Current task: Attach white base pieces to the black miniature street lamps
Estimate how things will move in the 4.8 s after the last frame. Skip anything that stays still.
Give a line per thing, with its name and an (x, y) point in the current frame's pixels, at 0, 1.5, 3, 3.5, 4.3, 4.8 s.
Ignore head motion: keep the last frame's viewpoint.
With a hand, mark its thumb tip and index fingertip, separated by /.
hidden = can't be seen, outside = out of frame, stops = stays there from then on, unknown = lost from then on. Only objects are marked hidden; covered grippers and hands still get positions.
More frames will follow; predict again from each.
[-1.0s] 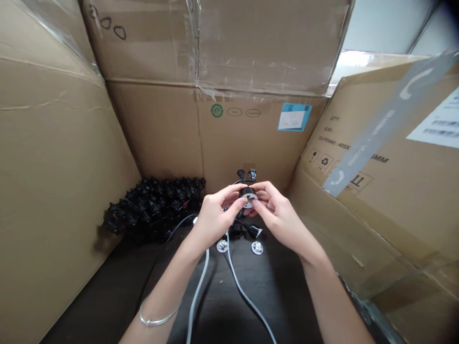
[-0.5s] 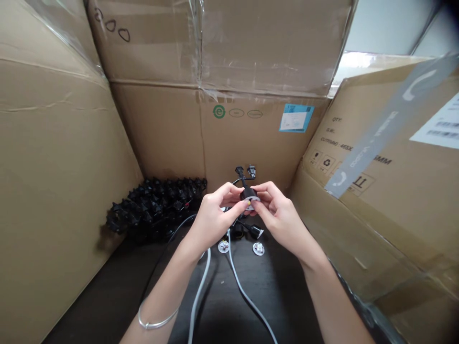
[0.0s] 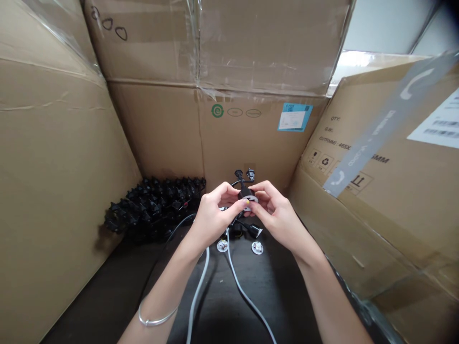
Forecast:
black miniature street lamp: (245, 187) (246, 193) (244, 190) (245, 190) (236, 188) (145, 162)
white round base piece: (250, 202) (244, 199) (245, 212) (246, 215) (240, 218) hidden
left hand: (250, 203)/(240, 201) (244, 199)/(245, 195) (250, 212)/(240, 209) (255, 216)/(242, 211) (236, 191)/(237, 193) (176, 177)/(175, 168)
right hand: (249, 202)/(248, 196) (246, 203)/(248, 197) (243, 216)/(244, 207) (244, 216)/(249, 212) (239, 221)/(236, 205) (253, 211)/(249, 185)

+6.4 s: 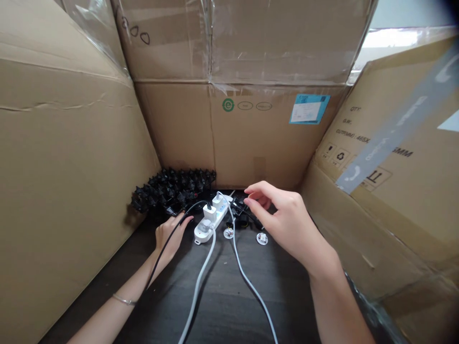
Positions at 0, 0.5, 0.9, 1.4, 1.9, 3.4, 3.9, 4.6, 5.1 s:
black miniature street lamp: (170, 209) (170, 211) (170, 210) (168, 211) hidden (168, 207) (191, 188) (228, 204) (226, 207)
black miniature street lamp: (247, 219) (247, 219) (247, 219) (249, 216) (251, 205) (255, 207) (253, 218) stops
white round base piece: (264, 224) (264, 224) (264, 216) (264, 206) (264, 198) (275, 198) hidden hidden hidden
left hand: (189, 219)/(185, 214) (188, 220)/(186, 214) (187, 220)/(185, 215) (184, 224)/(182, 224) (146, 214)/(141, 230) (175, 216)/(174, 221) (181, 189)/(179, 197) (215, 205)/(211, 213) (211, 208)/(210, 214)
right hand: (250, 199)/(246, 199) (258, 201)/(258, 211) (254, 221)/(257, 217) (254, 222)/(256, 218) (256, 202)/(256, 193) (264, 201)/(269, 196) (245, 207)/(244, 200) (229, 202)/(226, 209) (226, 205)/(225, 217)

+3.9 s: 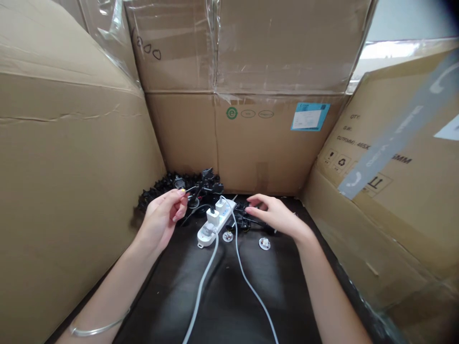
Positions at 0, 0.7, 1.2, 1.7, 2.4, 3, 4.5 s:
black miniature street lamp: (196, 191) (232, 207) (230, 210) (162, 190) (170, 209) (175, 205) (175, 205)
left hand: (187, 192)/(185, 200) (219, 208)/(215, 216) (215, 210)/(214, 217) (144, 196)/(138, 194) (178, 219)/(177, 218) (185, 212)/(182, 210) (184, 214)/(182, 213)
right hand: (248, 211)/(247, 204) (233, 205)/(229, 212) (230, 208)/(228, 219) (233, 201)/(227, 197) (253, 189)/(250, 192) (280, 178)/(275, 181) (265, 226)/(265, 222)

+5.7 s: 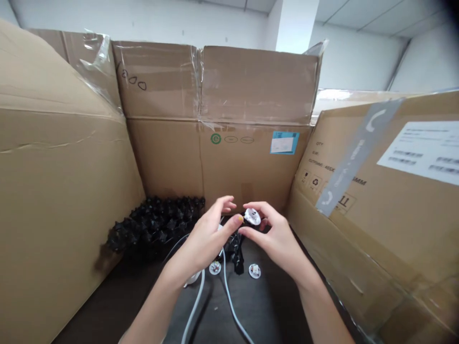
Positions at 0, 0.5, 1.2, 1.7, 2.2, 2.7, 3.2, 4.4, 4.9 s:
black miniature street lamp: (240, 234) (224, 230) (220, 238) (223, 240) (225, 253) (230, 241) (233, 226) (226, 194) (226, 191)
white round base piece: (252, 217) (232, 225) (230, 235) (234, 229) (236, 228) (244, 225) (243, 221) (234, 226) (237, 221)
left hand: (240, 215)/(236, 199) (231, 233)/(235, 220) (233, 251)/(242, 226) (238, 246)/(244, 224) (242, 245)/(243, 237) (248, 238)/(246, 223) (250, 238)/(246, 215) (227, 215)/(233, 205) (227, 215)/(239, 194)
right hand: (242, 227)/(244, 208) (235, 228)/(232, 216) (231, 230)/(233, 226) (235, 225)/(236, 224) (235, 224)/(234, 222) (243, 222)/(244, 220) (249, 219)/(246, 215) (246, 226)/(243, 228) (251, 222)/(247, 226)

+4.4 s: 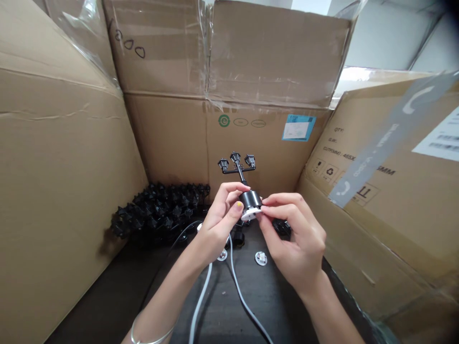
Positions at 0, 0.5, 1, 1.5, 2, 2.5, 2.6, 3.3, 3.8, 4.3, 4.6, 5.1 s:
black miniature street lamp: (242, 179) (242, 176) (234, 175) (238, 177) (239, 181) (240, 183) (240, 184) (242, 184) (243, 183) (244, 184) (244, 186) (248, 188)
white round base piece: (251, 214) (255, 209) (255, 210) (260, 206) (254, 207) (253, 210) (253, 211) (252, 210) (251, 210) (248, 210) (251, 210) (252, 212)
left hand: (243, 202)/(249, 192) (244, 203)/(257, 180) (251, 204)/(247, 192) (255, 208)/(257, 185) (249, 205)/(250, 182) (251, 206)/(252, 186) (250, 206)/(252, 186) (258, 215)/(255, 186) (255, 208)/(255, 188) (248, 207)/(251, 188) (252, 208)/(254, 193) (256, 207)/(256, 196)
right hand: (265, 215)/(263, 217) (270, 210)/(267, 215) (268, 210)/(262, 211) (268, 206)/(267, 205) (270, 206)/(261, 208) (270, 209)/(258, 212) (269, 211)/(256, 212) (268, 210)/(258, 212) (264, 212)/(252, 210) (254, 210)/(250, 200) (253, 212)/(255, 204) (252, 212)/(259, 208)

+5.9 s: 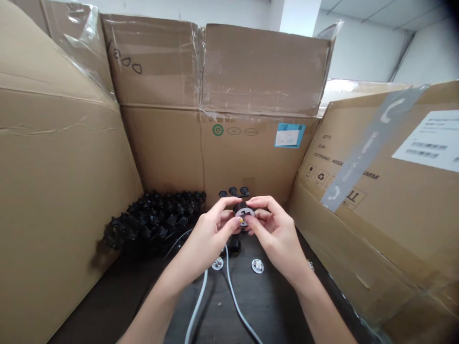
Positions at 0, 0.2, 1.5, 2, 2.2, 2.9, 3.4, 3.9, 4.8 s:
black miniature street lamp: (240, 203) (239, 203) (245, 207) (245, 216) (243, 215) (244, 206) (244, 208) (247, 211) (242, 208)
left hand: (244, 217)/(244, 202) (243, 215)/(237, 210) (245, 215)/(245, 214) (246, 213)/(240, 219) (243, 210)/(241, 215) (241, 213)/(244, 210) (243, 213)/(242, 217) (248, 215)/(250, 210) (253, 222)/(244, 215)
right hand: (247, 215)/(249, 209) (246, 217)/(251, 211) (249, 213)/(251, 220) (250, 213)/(251, 222) (251, 209)/(251, 216) (243, 221)/(252, 217) (247, 216)/(248, 221) (255, 207)/(257, 212) (249, 215)/(254, 215)

